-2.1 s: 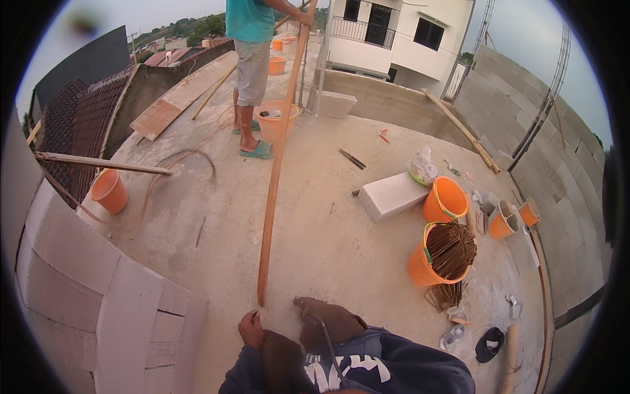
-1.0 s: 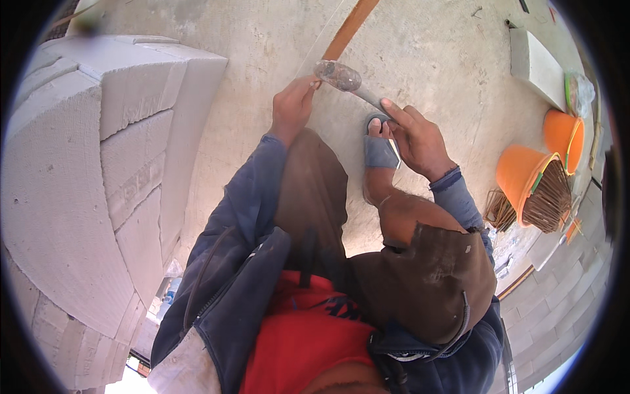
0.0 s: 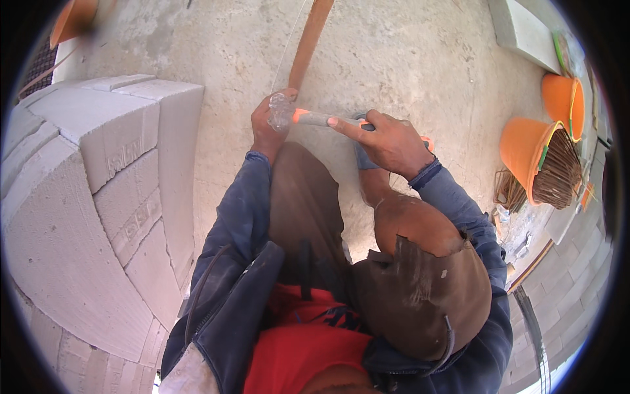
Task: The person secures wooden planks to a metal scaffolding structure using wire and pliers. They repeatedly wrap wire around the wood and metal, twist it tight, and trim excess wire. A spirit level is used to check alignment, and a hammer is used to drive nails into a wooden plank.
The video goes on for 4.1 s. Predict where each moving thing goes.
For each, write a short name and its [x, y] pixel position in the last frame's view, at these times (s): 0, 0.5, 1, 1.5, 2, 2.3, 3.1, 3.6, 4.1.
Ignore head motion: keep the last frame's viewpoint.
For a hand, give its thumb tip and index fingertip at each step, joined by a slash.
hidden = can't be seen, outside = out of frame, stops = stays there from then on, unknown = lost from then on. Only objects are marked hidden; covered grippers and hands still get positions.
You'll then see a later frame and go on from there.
ball-peen hammer with grey and orange handle: [330, 121] [324, 132] [322, 150] [342, 101] [344, 115] [338, 116] [353, 150] [356, 187] [341, 171]
long reddish wooden plank: [316, 22] [316, 22] [316, 22] [316, 22] outside outside outside outside [324, 2]
left hand: [291, 100]/[295, 90] [289, 100]/[294, 90] [289, 98]/[295, 88] [300, 96]/[280, 61] [304, 99]/[302, 55] [305, 99]/[302, 57] outside stops
right hand: [370, 136]/[331, 125] [362, 141]/[324, 136] [362, 144]/[324, 147] [369, 130]/[350, 104] [379, 135]/[351, 122] [379, 131]/[343, 121] [361, 155]/[360, 126] [357, 169]/[356, 142] [346, 146]/[357, 127]

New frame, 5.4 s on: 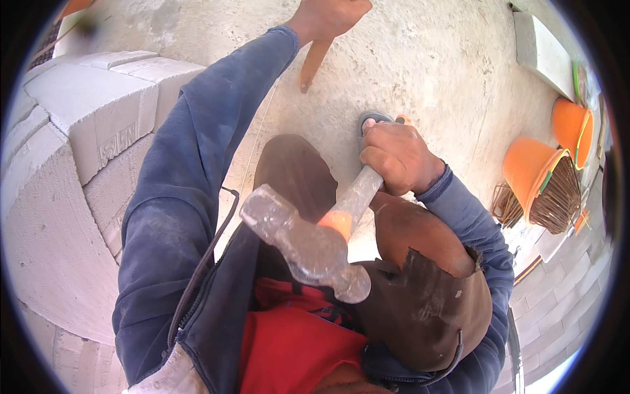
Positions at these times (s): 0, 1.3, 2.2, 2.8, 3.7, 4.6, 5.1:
ball-peen hammer with grey and orange handle: [349, 207] [336, 148] [348, 118] [351, 116] [486, 127] [471, 133] [471, 133]
long reddish wooden plank: [321, 47] [321, 49] [323, 47] [324, 48] outside hidden hidden
left hand: outside outside outside outside [337, 6]/outside [352, 15]/outside [292, 221]/[281, 184]
right hand: [352, 162]/[367, 146] [352, 148]/[363, 131] [363, 131]/[375, 120] [368, 128]/[378, 118] [477, 141]/[482, 143] [426, 216]/[437, 205] [485, 202]/[484, 194]

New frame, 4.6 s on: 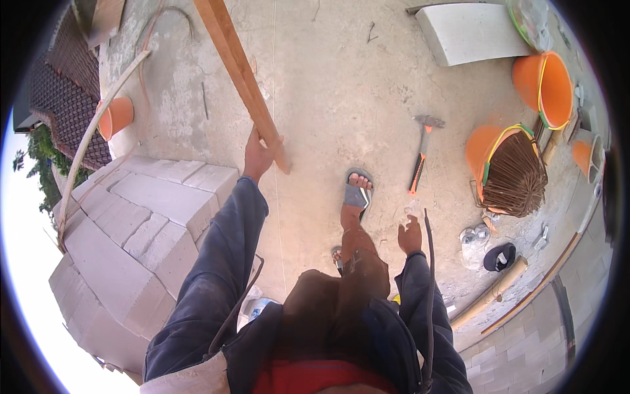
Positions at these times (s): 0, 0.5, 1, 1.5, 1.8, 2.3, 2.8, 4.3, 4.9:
left hand: [280, 137]/[264, 123] [278, 245]/[276, 230] [266, 115]/[270, 117] [333, 35]/[330, 41] [320, 35]/[317, 45] outside outside unknown
right hand: [400, 225]/[408, 214] [415, 210]/[418, 203] [444, 118]/[445, 113] outside outside outside outside unknown

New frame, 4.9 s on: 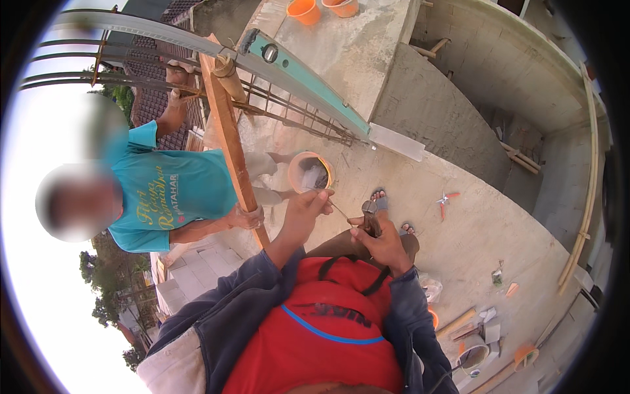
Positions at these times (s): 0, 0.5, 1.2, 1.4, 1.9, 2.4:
long reddish wooden plank: [234, 158] [234, 158] [234, 158] [234, 148] [253, 114] [254, 119]
dark long-handled pincer pliers: [370, 219] [363, 192] [362, 174] [357, 155] [335, 130] [288, 129]
piece of thin tie wire: [341, 212] [338, 172] [334, 155] [326, 146] [307, 122] [262, 135]
left hand: [322, 193]/[332, 195] [313, 170]/[320, 172] [306, 164]/[306, 163] [259, 149]/[243, 143] [241, 125]/[238, 120] [222, 137]/[232, 132]
right hand: [355, 230]/[352, 221] [353, 202]/[351, 201] [354, 184]/[351, 179] [345, 166]/[342, 163] [324, 133]/[325, 128] [278, 146]/[279, 144]

